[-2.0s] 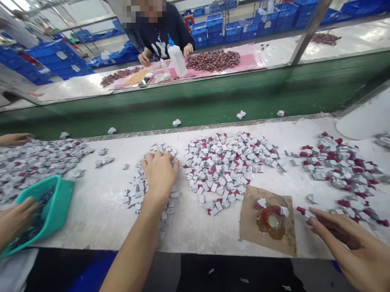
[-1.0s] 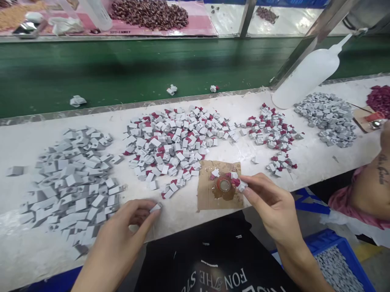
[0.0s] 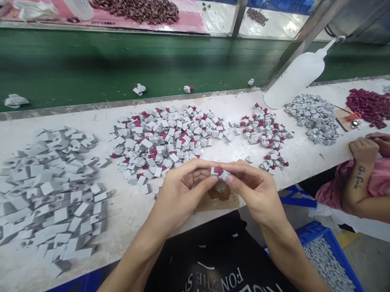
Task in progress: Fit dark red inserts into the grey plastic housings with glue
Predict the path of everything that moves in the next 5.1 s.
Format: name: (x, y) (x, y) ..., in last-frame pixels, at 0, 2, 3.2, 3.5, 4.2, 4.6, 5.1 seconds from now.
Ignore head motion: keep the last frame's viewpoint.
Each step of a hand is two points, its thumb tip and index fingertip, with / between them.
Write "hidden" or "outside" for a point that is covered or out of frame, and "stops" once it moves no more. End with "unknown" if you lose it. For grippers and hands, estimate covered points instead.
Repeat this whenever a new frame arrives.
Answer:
grey piece with dark red insert: (222, 174) (163, 85) stops
grey plastic housing: (214, 171) (159, 87) stops
grey piece with dark red insert: (188, 89) hidden (235, 190) (242, 180) (216, 163) (159, 110) (200, 83)
grey plastic housing: hidden hidden (139, 207) (218, 175) (207, 163) (155, 113) (196, 84)
grey piece with dark red insert: (251, 82) (251, 82) (251, 82) (251, 82) (251, 82) (251, 82) (226, 81)
left hand: (222, 176)/(223, 170) (80, 150)/(80, 148) (149, 209)/(141, 204) (226, 179)/(219, 171) (213, 167)/(213, 164) (162, 113)/(156, 108) (199, 85)/(197, 83)

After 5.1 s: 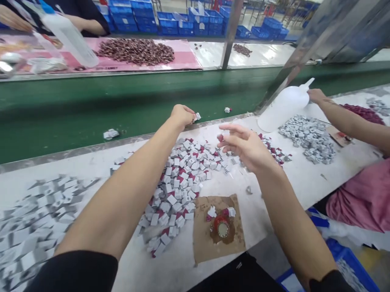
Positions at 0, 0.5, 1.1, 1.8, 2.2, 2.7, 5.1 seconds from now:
grey piece with dark red insert: (197, 116) outside stops
grey plastic housing: (194, 118) outside stops
grey piece with dark red insert: (223, 135) (247, 211) (248, 254) (234, 265) outside (235, 268) (80, 148)
grey plastic housing: hidden hidden (93, 267) (141, 281) outside (229, 287) (74, 152)
grey piece with dark red insert: (227, 109) (227, 109) (227, 109) (227, 109) (227, 109) (227, 109) (240, 256)
left hand: (197, 117)/(195, 116) (240, 193)/(241, 188) (99, 267)/(100, 253) (150, 274)/(150, 260) (212, 255)/(207, 243) (227, 238)/(225, 228) unknown
right hand: (220, 133)/(217, 127) (244, 192)/(246, 185) (249, 239)/(248, 229) (240, 245)/(234, 244) (241, 246)/(239, 238) (230, 240)/(226, 237) (240, 238)/(237, 229)

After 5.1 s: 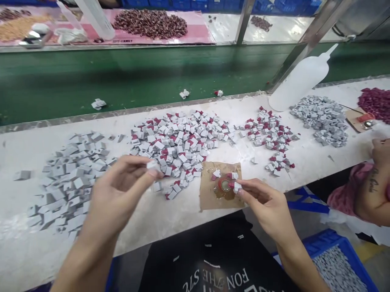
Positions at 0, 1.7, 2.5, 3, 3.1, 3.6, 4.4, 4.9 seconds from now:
grey piece with dark red insert: (235, 187) (183, 110) (193, 85) (175, 88) stops
grey plastic housing: hidden (181, 111) (190, 86) (171, 90) stops
grey piece with dark red insert: (219, 93) (189, 94) (244, 168) (246, 172) (247, 173) (239, 187) (234, 189) (251, 174)
grey plastic housing: hidden hidden hidden hidden hidden (174, 206) (199, 200) (233, 171)
right hand: (237, 188)/(235, 183) (194, 101)/(188, 93) (247, 176)/(244, 169) unknown

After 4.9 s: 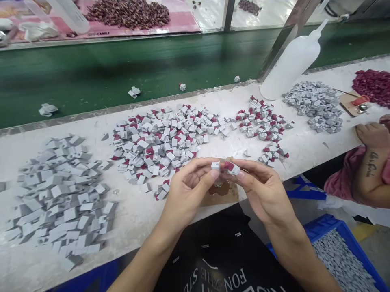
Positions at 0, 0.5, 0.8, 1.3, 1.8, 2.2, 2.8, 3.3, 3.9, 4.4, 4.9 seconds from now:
grey piece with dark red insert: (232, 168) (222, 171) (161, 131) (133, 57) (128, 70) stops
grey plastic housing: (215, 166) (215, 170) (155, 134) (126, 58) (121, 72) stops
grey piece with dark red insert: (182, 87) (182, 87) (182, 87) (174, 77) (209, 130) (237, 172) (239, 175) (231, 183) (221, 187) (230, 178) (222, 175)
grey plastic housing: hidden hidden hidden hidden hidden hidden (98, 172) (142, 207) (149, 207) (204, 177) (216, 173)
left hand: (220, 168)/(222, 162) (223, 171)/(224, 168) (179, 147)/(177, 140) (156, 89)/(155, 84) (173, 95)/(166, 88) (72, 158)/(75, 154) (108, 176)/(105, 173) (140, 213)/(143, 208) (153, 210)/(149, 206) (210, 181)/(209, 177) (224, 177)/(227, 171)
right hand: (234, 170)/(232, 162) (223, 173)/(221, 168) (184, 120)/(181, 117) (176, 84)/(174, 84) (238, 169)/(236, 167) (242, 177)/(240, 175) (243, 179)/(242, 176) (236, 185)/(235, 181) (229, 189)/(222, 190) (233, 181)/(232, 174) (227, 178)/(226, 172)

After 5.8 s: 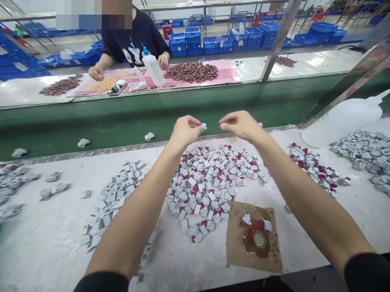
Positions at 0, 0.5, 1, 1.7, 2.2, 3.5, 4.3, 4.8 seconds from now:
grey piece with dark red insert: (204, 126) (211, 136) stops
grey plastic housing: (202, 127) (208, 138) stops
grey piece with dark red insert: (222, 124) (250, 167) (285, 222) (281, 256) (279, 256) (226, 212) (226, 127) (215, 135)
grey plastic housing: hidden hidden hidden (218, 239) (256, 245) (222, 217) (223, 130) (212, 137)
grey piece with dark red insert: (260, 125) (260, 125) (260, 125) (260, 125) (260, 125) (260, 125) (277, 201) (290, 223)
left hand: (206, 128)/(204, 126) (202, 143)/(197, 137) (149, 176)/(152, 176) (204, 218)/(196, 209) (248, 235)/(242, 225) (219, 197)/(216, 188) (230, 124)/(223, 122) (152, 171)/(153, 167)

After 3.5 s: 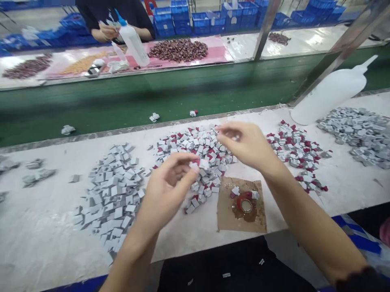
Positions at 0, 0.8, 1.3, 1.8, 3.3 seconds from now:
grey piece with dark red insert: (200, 163) (214, 105) (199, 107) stops
grey plastic housing: (194, 165) (211, 108) (196, 109) stops
grey piece with dark red insert: (193, 114) (260, 170) (273, 191) (286, 211) (271, 212)
grey plastic housing: hidden hidden hidden (139, 147) (241, 206)
left hand: (203, 166)/(201, 160) (219, 103)/(213, 102) (138, 152)/(139, 148) (142, 147)/(140, 147) (251, 213)/(244, 204)
right hand: (213, 138)/(206, 133) (259, 170)/(257, 170) unknown

